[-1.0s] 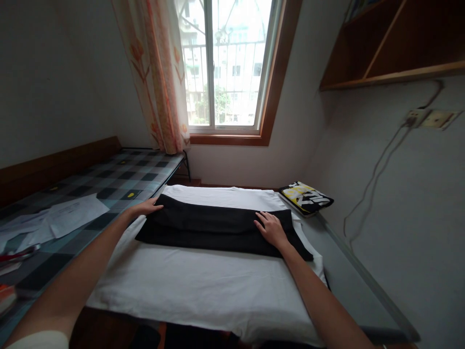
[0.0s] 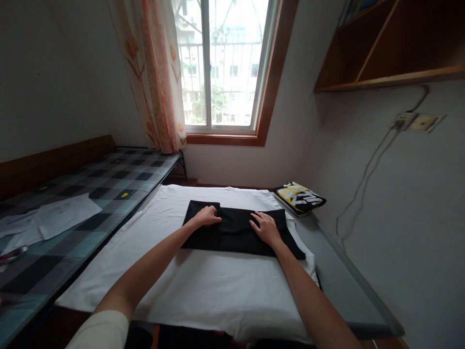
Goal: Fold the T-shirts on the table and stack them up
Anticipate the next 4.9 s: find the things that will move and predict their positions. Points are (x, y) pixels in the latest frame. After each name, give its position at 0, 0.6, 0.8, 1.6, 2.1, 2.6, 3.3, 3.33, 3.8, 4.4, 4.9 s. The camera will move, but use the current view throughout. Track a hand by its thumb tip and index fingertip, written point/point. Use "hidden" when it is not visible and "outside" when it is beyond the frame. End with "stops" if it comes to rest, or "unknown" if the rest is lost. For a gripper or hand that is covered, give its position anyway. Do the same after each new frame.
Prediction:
left hand: (220, 221)/(216, 221) (198, 199)/(196, 202) (199, 201)/(194, 205) (200, 203)/(194, 204) (204, 206)/(190, 201) (202, 203)/(190, 203) (199, 205)/(193, 204) (199, 204)/(194, 202) (199, 214)/(194, 203) (213, 221)/(213, 208) (201, 209)/(199, 201)
right hand: (251, 221)/(251, 214) (212, 237)/(210, 224) (203, 249)/(203, 235) (200, 246)/(199, 243) (201, 246)/(199, 244) (200, 246)/(199, 245) (204, 241)/(205, 225) (205, 238)/(206, 223) (211, 229)/(216, 218) (214, 226)/(216, 218) (217, 228)/(216, 219)

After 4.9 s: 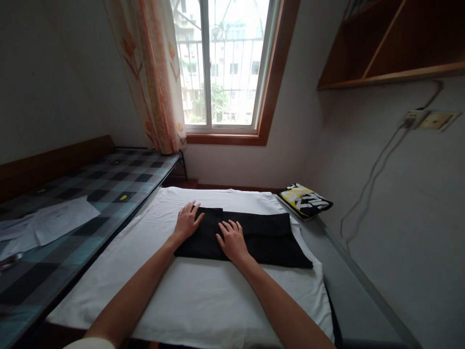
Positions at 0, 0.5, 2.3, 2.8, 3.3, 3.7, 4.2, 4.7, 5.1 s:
plain black T-shirt: (238, 237) (238, 237) (235, 235) (228, 234) (220, 234) (220, 233) (220, 233) (237, 228) (235, 230)
left hand: (201, 214)/(199, 205) (194, 209)/(191, 209) (221, 230)/(222, 229) (224, 230)/(222, 230) (222, 233)/(221, 231) (228, 237)/(231, 222) (228, 241)/(232, 224) (227, 234)/(230, 221) (220, 221)/(225, 215)
right hand: (218, 234)/(217, 224) (216, 235)/(215, 224) (277, 226)/(281, 223) unknown

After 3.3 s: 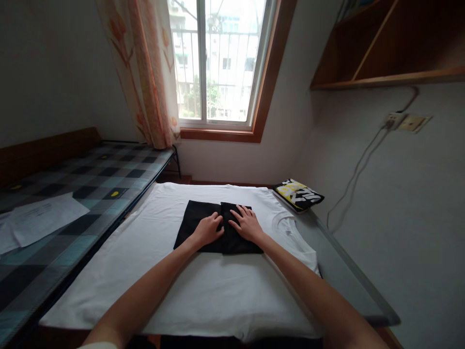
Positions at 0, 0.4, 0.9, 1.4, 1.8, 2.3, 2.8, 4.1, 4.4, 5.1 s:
plain black T-shirt: (222, 228) (221, 227) (221, 227) (238, 222) (237, 224) (221, 224) (220, 226) (234, 216) (235, 217) (239, 219)
left hand: (223, 227)/(222, 225) (229, 230)/(232, 216) (229, 234)/(233, 218) (228, 227)/(231, 215) (222, 215)/(226, 210) (212, 214)/(208, 201) (218, 222)/(219, 209) (225, 217)/(226, 206) (228, 220)/(232, 211) (255, 234)/(253, 232)
right hand: (230, 222)/(231, 211) (238, 214)/(237, 208) (244, 215)/(246, 218) (260, 210)/(262, 206) (256, 198)/(255, 198) (223, 230)/(220, 216) (224, 234)/(222, 218) (229, 222)/(232, 209) (244, 231)/(245, 218) (255, 213)/(253, 219)

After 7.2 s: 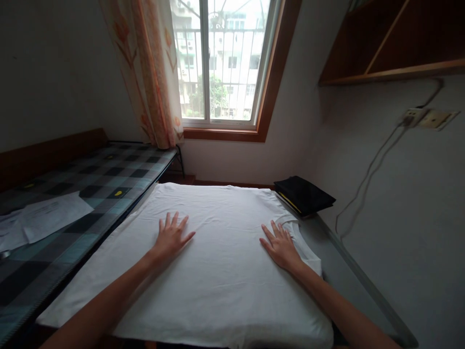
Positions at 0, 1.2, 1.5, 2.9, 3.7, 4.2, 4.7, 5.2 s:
white T-shirt: (208, 254) (212, 217) (213, 218) (213, 211) (213, 210) stops
black T-shirt with pink lettering: hidden (223, 282) (223, 284) (225, 261) stops
right hand: (261, 240)/(262, 226) (249, 203)/(251, 195) (253, 202)/(253, 197) (256, 213)/(257, 204) (267, 231)/(262, 231) (279, 269)/(266, 257) (271, 274)/(274, 277) (258, 201)/(258, 202)

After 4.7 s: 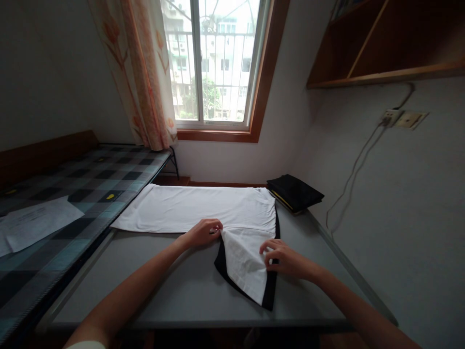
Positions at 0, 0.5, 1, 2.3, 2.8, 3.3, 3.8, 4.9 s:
white T-shirt: (206, 210) (205, 208) (205, 209) (205, 210) (204, 216) (203, 223) stops
black T-shirt with pink lettering: (221, 257) (221, 257) (221, 257) (245, 254) (250, 272) (256, 283) stops
left hand: (220, 233)/(223, 232) (222, 212)/(220, 211) (217, 216)/(216, 199) unknown
right hand: (265, 269)/(268, 271) (252, 199)/(252, 200) (256, 212)/(254, 205) (259, 221)/(261, 212) (264, 231)/(266, 219) (269, 243)/(270, 229) (269, 244)/(270, 229) (284, 250)/(276, 246)

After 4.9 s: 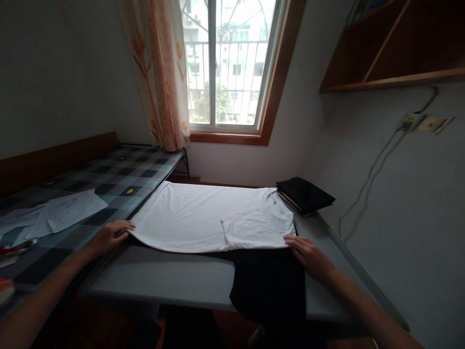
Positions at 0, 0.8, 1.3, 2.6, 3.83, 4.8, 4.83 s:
white T-shirt: (216, 218) (213, 205) (214, 201) (215, 206) (213, 213) stops
black T-shirt with pink lettering: (264, 274) (264, 274) (264, 274) (216, 248) (214, 266) stops
right hand: (292, 249)/(283, 244) (284, 210)/(281, 210) (276, 199)/(274, 200) (250, 236)/(249, 220) (283, 220)/(283, 220) (254, 214)/(255, 207) (254, 215)/(255, 207)

